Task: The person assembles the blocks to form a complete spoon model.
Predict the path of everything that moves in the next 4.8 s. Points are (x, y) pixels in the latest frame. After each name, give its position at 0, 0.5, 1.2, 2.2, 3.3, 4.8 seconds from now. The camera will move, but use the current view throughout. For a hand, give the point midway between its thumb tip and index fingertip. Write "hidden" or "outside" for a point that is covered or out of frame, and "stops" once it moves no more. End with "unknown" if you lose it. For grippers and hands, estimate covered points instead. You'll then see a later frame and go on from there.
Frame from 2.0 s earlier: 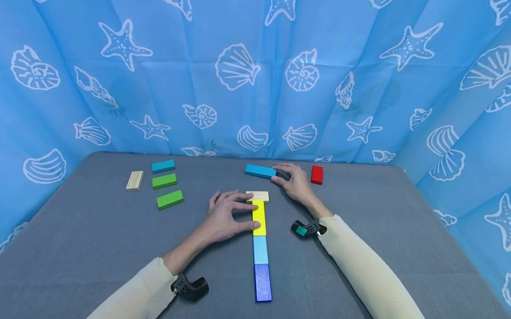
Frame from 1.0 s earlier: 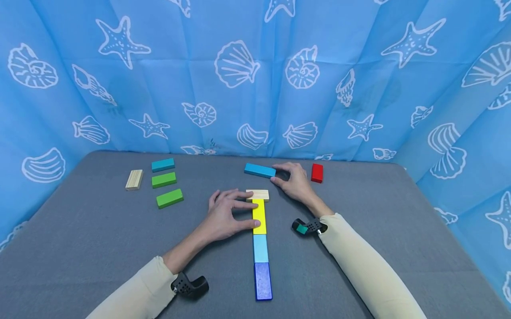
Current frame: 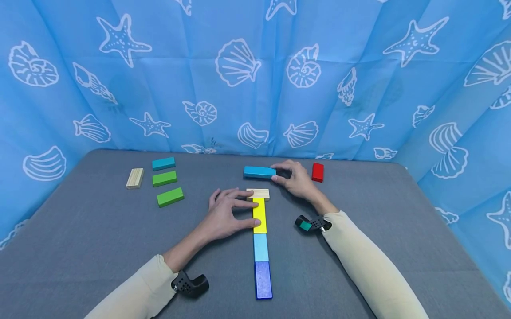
long blue block: (260, 172) (256, 182) stops
red block: (318, 172) (318, 172) (318, 172) (318, 172) (318, 170) (296, 170)
right hand: (276, 174) (273, 182) (274, 183) (275, 185) (316, 167) (300, 169)

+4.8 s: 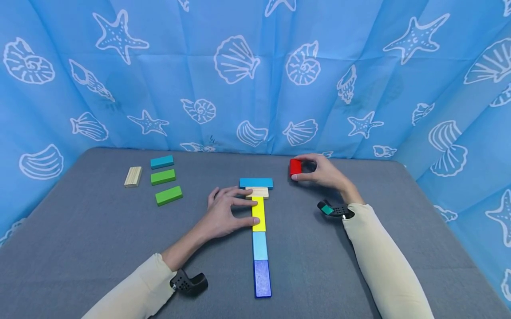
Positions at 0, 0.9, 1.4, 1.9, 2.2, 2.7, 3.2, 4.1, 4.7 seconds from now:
red block: (295, 168) (273, 168) stops
right hand: (299, 168) (277, 167) (276, 168) (277, 168) (276, 168) (275, 173) stops

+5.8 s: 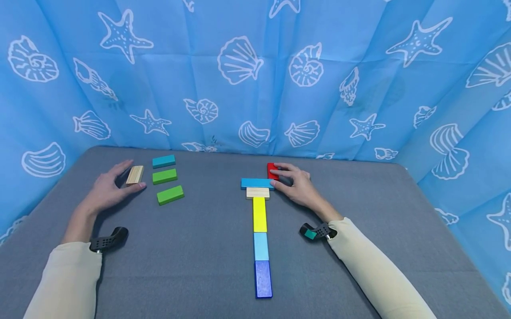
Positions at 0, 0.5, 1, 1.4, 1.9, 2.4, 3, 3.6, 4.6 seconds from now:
plain wooden block: (135, 175) (134, 175) (135, 175) (135, 175) (147, 163) (177, 163) (214, 168) (238, 168) (240, 170)
left hand: (141, 171) (142, 173) (140, 173) (140, 173) (153, 161) (184, 162) (220, 167) (244, 167) (246, 168)

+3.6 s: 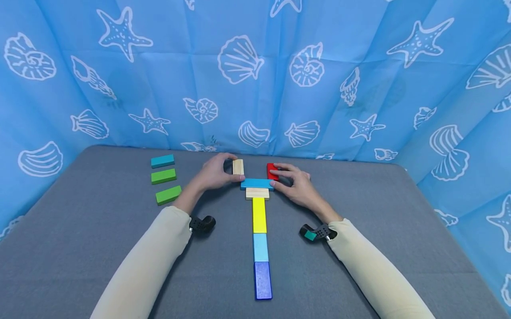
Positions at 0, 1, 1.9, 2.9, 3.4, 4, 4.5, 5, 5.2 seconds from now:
left hand: (244, 167) (245, 169) (245, 165) (205, 174) (181, 184) (172, 194) stops

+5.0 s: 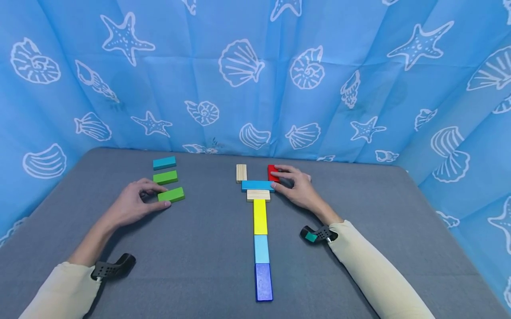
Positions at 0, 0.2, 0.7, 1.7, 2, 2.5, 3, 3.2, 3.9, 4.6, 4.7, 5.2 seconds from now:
green block: (171, 195) (170, 195) (171, 196) (187, 191) (206, 186) (243, 171) (257, 171) (259, 172) (259, 174) stops
left hand: (173, 197) (173, 197) (172, 198) (190, 193) (208, 187) (245, 172) (261, 171) (262, 173) (262, 175) (261, 176) (260, 175) (245, 173)

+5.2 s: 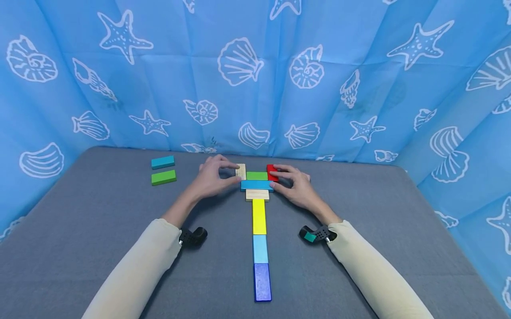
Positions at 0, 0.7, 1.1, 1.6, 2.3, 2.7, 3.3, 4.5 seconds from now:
green block: (164, 177) (164, 177) (164, 177) (164, 177) (163, 177) (165, 177) (176, 173) (241, 168)
left hand: (244, 173) (198, 169) (179, 170) (168, 173) (168, 176) (168, 177) (180, 172) (245, 168)

